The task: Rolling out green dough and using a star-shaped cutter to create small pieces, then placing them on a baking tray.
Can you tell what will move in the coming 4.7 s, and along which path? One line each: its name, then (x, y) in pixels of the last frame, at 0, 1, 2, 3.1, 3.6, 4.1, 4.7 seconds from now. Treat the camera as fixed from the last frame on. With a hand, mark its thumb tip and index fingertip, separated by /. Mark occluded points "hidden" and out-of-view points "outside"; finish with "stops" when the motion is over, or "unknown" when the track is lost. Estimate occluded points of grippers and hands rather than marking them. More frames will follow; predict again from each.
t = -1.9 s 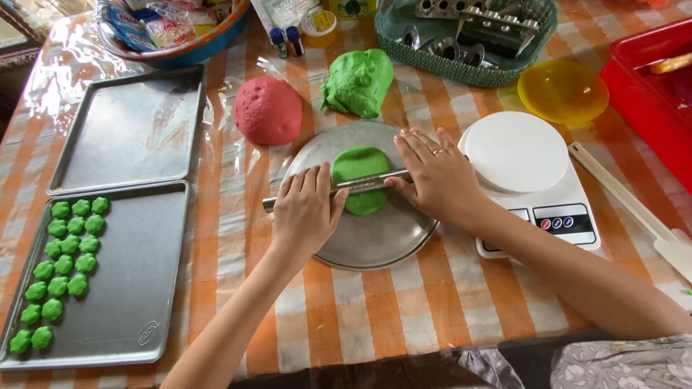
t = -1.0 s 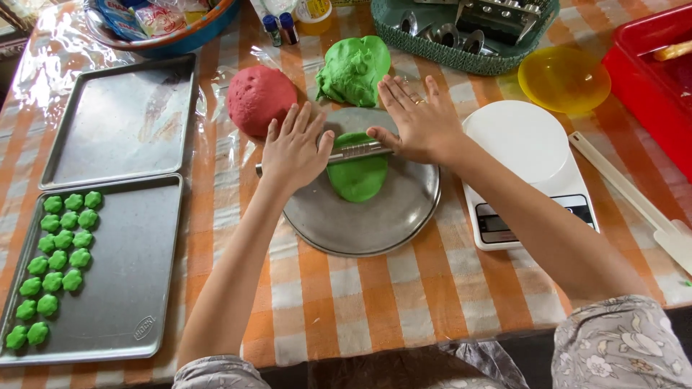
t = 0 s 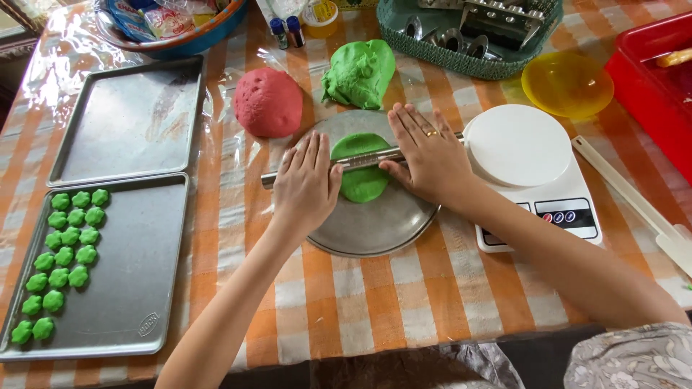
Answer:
steel rolling pin: (365, 160) (371, 191) (362, 154) (355, 124) (359, 137) (362, 163) (366, 179)
flattened green dough piece: (361, 169) (360, 169) (361, 170) (358, 164) (357, 164) (362, 187) (362, 188)
left hand: (338, 167)/(325, 138) (351, 212)/(330, 177) (334, 153)/(326, 141) (318, 89)/(313, 101) (328, 148)/(329, 132) (328, 193)/(325, 160) (342, 191)/(321, 185)
right hand: (380, 165)/(389, 115) (405, 208)/(405, 168) (391, 146)/(394, 110) (387, 62)/(396, 39) (384, 144)/(394, 106) (404, 233)/(404, 147) (412, 234)/(414, 159)

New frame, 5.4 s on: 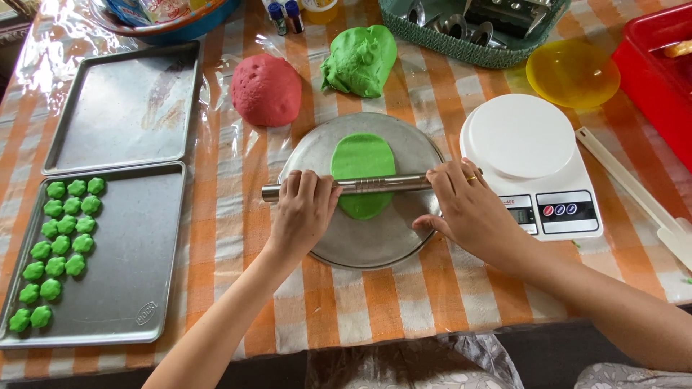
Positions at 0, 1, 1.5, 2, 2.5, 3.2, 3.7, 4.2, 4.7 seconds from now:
steel rolling pin: (371, 185) (370, 200) (371, 197) (370, 200) (375, 224) (363, 135) (361, 122) (360, 120) (360, 111)
left hand: (338, 188)/(326, 181) (353, 240)/(330, 198) (354, 235)/(335, 190) (338, 214)/(335, 196) (334, 239)/(328, 225) (325, 146)/(320, 133) (315, 107)/(307, 130) (315, 86)/(297, 125) (322, 97)/(304, 120)
right hand: (416, 222)/(430, 178) (416, 242)/(425, 183) (411, 234)/(420, 177) (426, 202)/(419, 183) (435, 232)/(423, 208) (411, 136)/(414, 126) (397, 110)/(407, 115) (400, 96)/(422, 120) (394, 91)/(415, 119)

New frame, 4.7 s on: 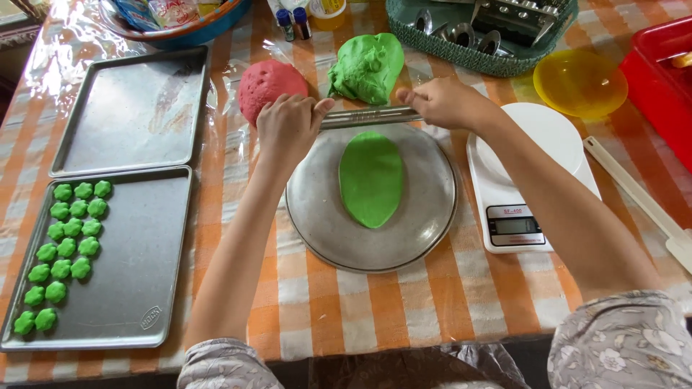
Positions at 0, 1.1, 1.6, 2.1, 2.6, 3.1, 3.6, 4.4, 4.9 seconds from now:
steel rolling pin: (365, 116) (367, 158) (370, 169) (371, 179) (372, 191) (374, 196) (378, 213) (480, 114) hidden
left hand: (328, 101)/(309, 124) (345, 235)/(330, 154) (343, 240)/(330, 171) (344, 238)/(331, 173) (341, 231)/(328, 187) (349, 274)/(329, 191) (343, 270)/(334, 217) (335, 225)/(320, 191) (322, 218)/(305, 183)
right hand: (400, 97)/(420, 125) (416, 217)/(417, 145) (417, 216)/(424, 155) (415, 215)/(422, 165) (419, 215)/(424, 170) (416, 256)/(423, 184) (423, 254)/(430, 209) (543, 168)/(557, 152) unknown

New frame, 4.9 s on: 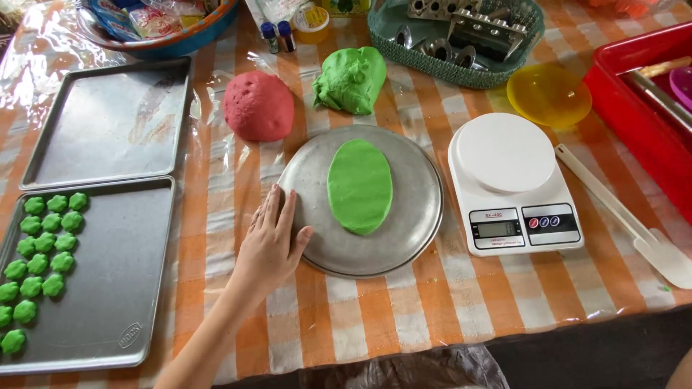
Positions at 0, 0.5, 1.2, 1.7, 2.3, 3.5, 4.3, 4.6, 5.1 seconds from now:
metal flower-shaped cutter with black handle: (488, 33) (488, 33) (489, 23) (478, 25) (384, 150) (344, 166) (365, 189) (360, 197) (360, 195)
left hand: (312, 228)/(294, 193) (316, 230)/(297, 193) (314, 234)/(293, 194) (315, 234)/(293, 194) (316, 237)/(307, 202) (349, 182)/(346, 150) (352, 188)/(369, 168) (346, 187)/(364, 161) (346, 189)/(366, 167)

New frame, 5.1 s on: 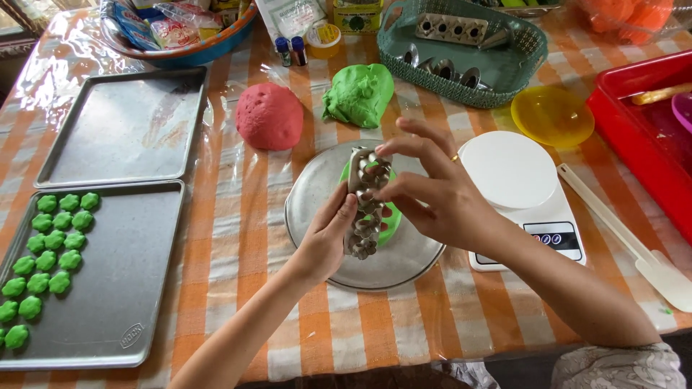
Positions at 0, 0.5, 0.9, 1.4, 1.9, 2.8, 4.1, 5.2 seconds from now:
metal flower-shaped cutter with black handle: (367, 202) (368, 211) (368, 218) (355, 199) (354, 195) (405, 172) (373, 188) (376, 193)
left hand: (352, 196)/(372, 177) (355, 196)/(380, 188) (364, 204)/(392, 197) (344, 185)/(364, 176) (340, 190)/(361, 173) (323, 187)/(328, 163) (326, 196)/(321, 170) (369, 108)/(380, 92)
right hand: (382, 193)/(382, 199) (398, 154)/(377, 161) (415, 177)/(402, 186) (383, 212)/(370, 207) (380, 198)/(351, 200) (393, 138)/(397, 102) (356, 145)/(351, 144) (373, 136)/(374, 143)

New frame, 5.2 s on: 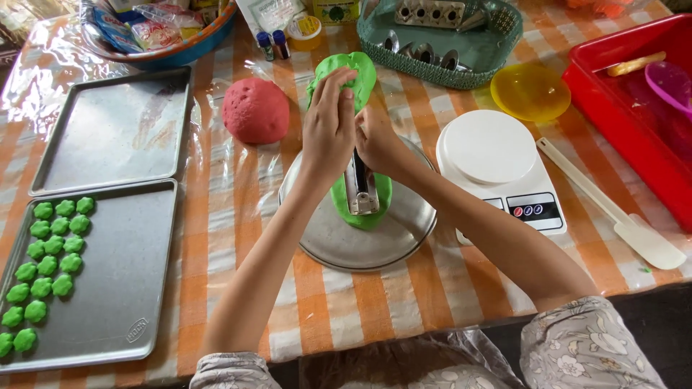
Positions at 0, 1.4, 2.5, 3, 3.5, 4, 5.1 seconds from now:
flattened green dough piece: (361, 192) (361, 192) (374, 186) (380, 181) (376, 222) (335, 184) outside
left hand: (346, 92)/(356, 76) (354, 134)/(360, 124) (354, 137)/(359, 127) (354, 136)/(358, 125) (353, 135)/(360, 127) (359, 136)/(361, 130) (356, 129)/(367, 129)
right hand: (355, 122)/(356, 129) (369, 151)/(378, 156) (370, 149)/(379, 157) (383, 134)/(376, 142) (386, 244)/(397, 237) (329, 185)/(339, 198) outside

